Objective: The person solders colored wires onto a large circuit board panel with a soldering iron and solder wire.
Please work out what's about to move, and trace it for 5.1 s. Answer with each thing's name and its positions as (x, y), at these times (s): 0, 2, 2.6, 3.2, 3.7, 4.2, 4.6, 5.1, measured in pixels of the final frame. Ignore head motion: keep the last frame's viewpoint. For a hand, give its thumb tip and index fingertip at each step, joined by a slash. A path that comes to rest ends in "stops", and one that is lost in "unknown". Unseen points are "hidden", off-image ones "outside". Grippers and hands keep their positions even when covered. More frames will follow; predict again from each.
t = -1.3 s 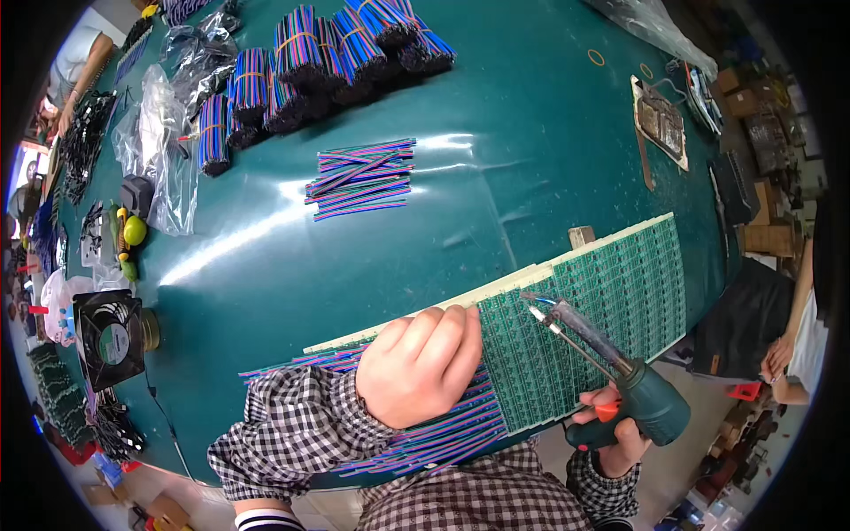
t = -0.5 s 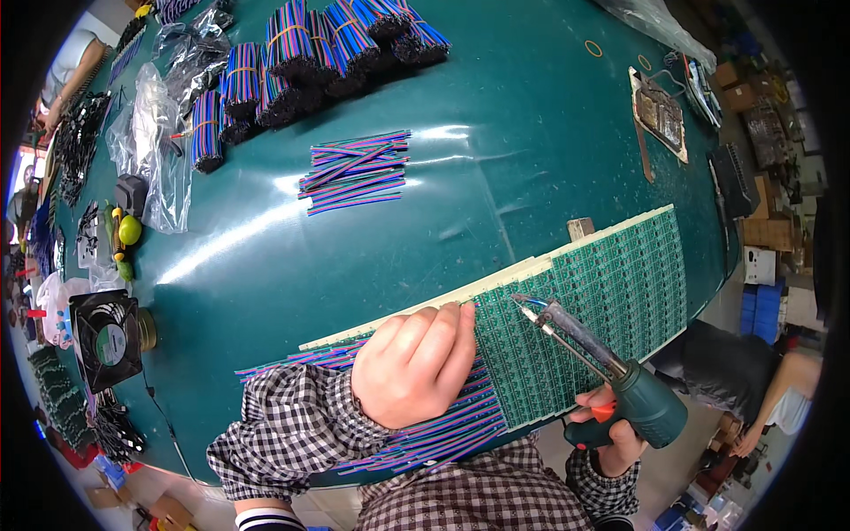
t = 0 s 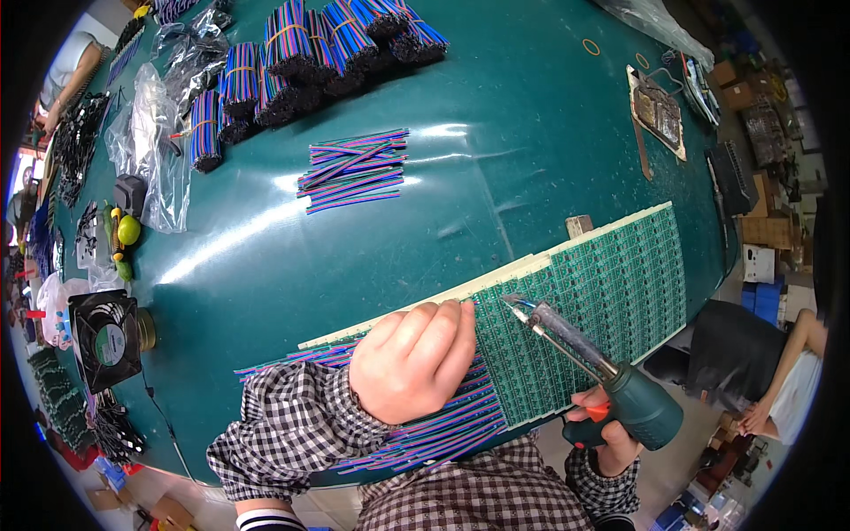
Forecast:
green soldering gun: (628, 388) (614, 387) (607, 383) (604, 383) (610, 389) stops
right hand: (606, 434)/(587, 391) (578, 435)/(595, 374) (579, 426)/(581, 394) (555, 430)/(578, 389) (555, 437)/(580, 394) (577, 433)/(585, 388) (593, 427)/(577, 390) (587, 429)/(582, 388)

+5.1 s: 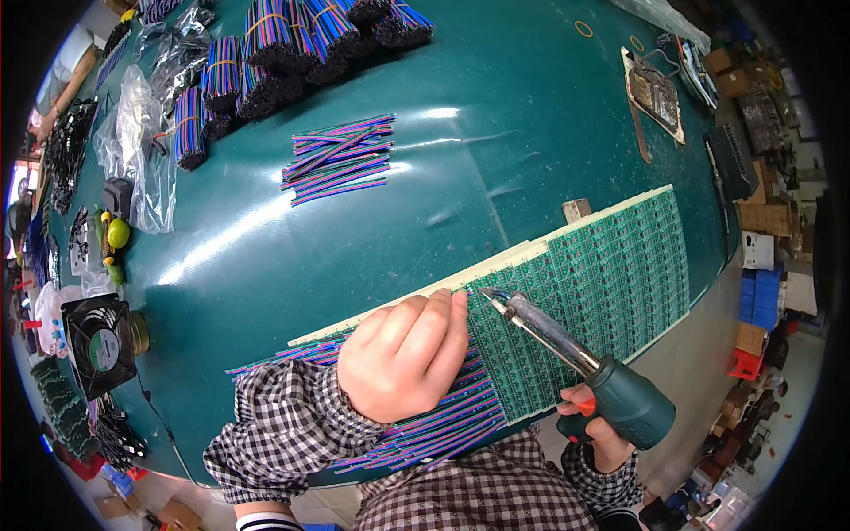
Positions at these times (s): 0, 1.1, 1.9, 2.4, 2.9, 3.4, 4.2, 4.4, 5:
right hand: (589, 423)/(583, 380) (568, 430)/(590, 375) (565, 431)/(585, 383) (572, 432)/(588, 382) (567, 431)/(587, 386) (567, 428)/(589, 379) (564, 427)/(588, 381) (565, 429)/(591, 380) (559, 427)/(591, 378)

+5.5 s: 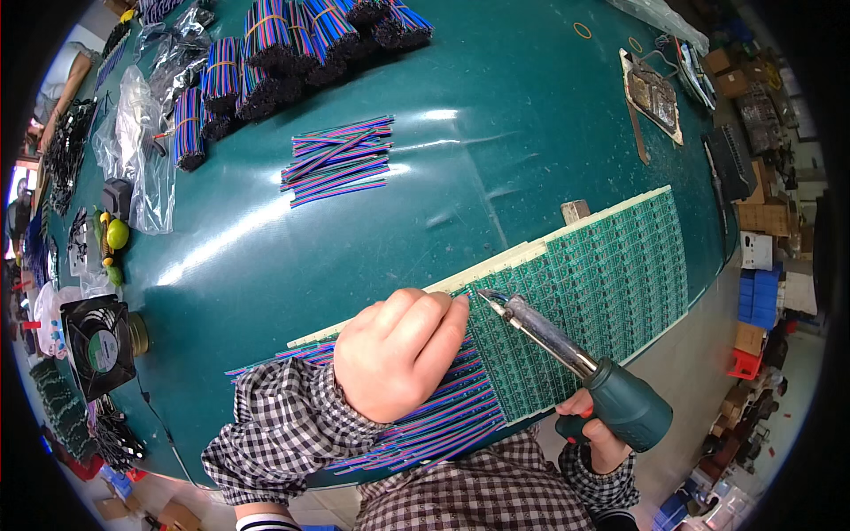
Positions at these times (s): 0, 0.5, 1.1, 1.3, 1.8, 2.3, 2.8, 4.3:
right hand: (558, 427)/(589, 380) (563, 430)/(588, 380) (566, 430)/(578, 388) stops

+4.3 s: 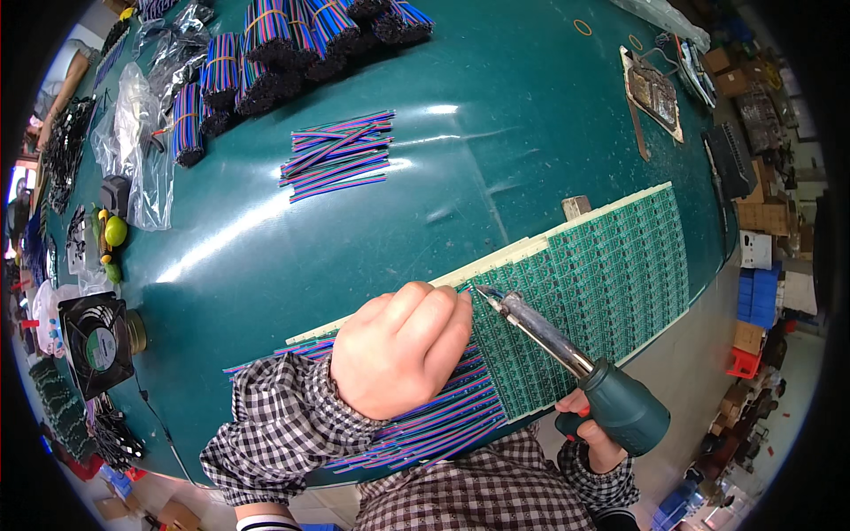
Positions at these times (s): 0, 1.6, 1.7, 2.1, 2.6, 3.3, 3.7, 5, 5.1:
green soldering gun: (606, 384) (610, 386) (610, 386) (616, 384) (763, 321) (702, 345) (626, 371) stops
right hand: (559, 432)/(576, 389) (556, 436)/(578, 391) (565, 435)/(583, 388) (576, 431)/(582, 391) (754, 347)/(742, 308) (703, 389)/(685, 335) (608, 418)/(588, 377) (570, 427)/(592, 372) (574, 426)/(597, 372)

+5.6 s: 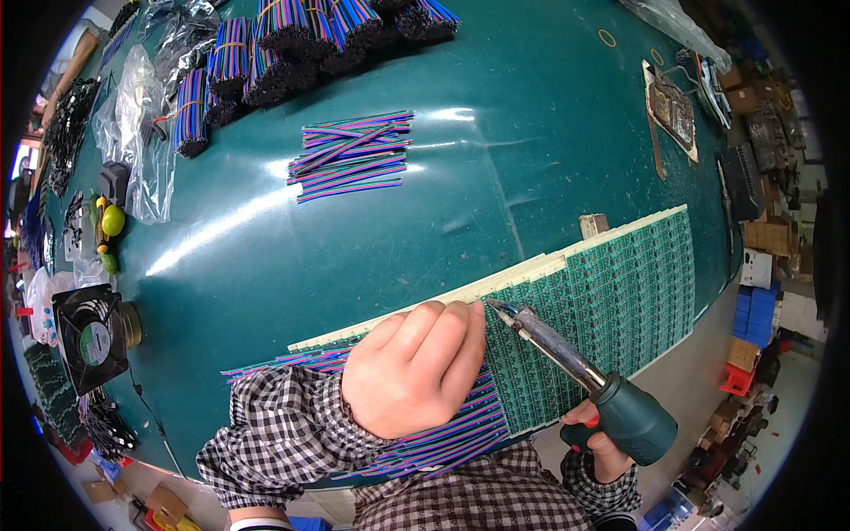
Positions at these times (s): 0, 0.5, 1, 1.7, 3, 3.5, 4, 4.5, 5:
green soldering gun: (618, 396) (614, 396) (617, 400) (620, 403) (615, 405) (618, 405) (633, 394) (665, 372) (661, 371)
right hand: (566, 444)/(586, 399) (559, 445)/(582, 401) (560, 450)/(583, 403) (560, 451)/(582, 411) (562, 453)/(585, 406) (558, 454)/(584, 406) (611, 441)/(596, 393) (661, 413)/(630, 368) (659, 414)/(628, 369)

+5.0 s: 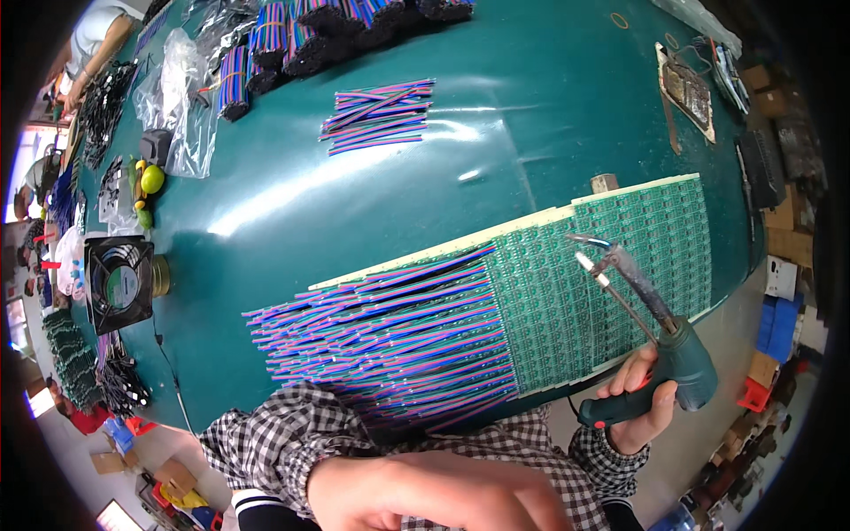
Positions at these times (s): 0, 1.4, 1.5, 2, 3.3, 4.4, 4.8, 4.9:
green soldering gun: (677, 342) (684, 327) (684, 328) (687, 336) (667, 358) (657, 364) (646, 371) (644, 372)
small bunch of multicolored ribbon wires: (376, 145) (410, 139) (409, 140) (393, 193) (478, 250) stops
left hand: outside (399, 152)/(396, 145) (397, 152)/(395, 145) (398, 206)/(403, 184) (473, 302)/(492, 261) stops
right hand: (674, 387)/(644, 340) (680, 361)/(651, 328) (681, 363)/(651, 329) (681, 374)/(651, 335) (657, 402)/(634, 356) (646, 409)/(627, 361) (629, 415)/(610, 372) (626, 414)/(607, 376)

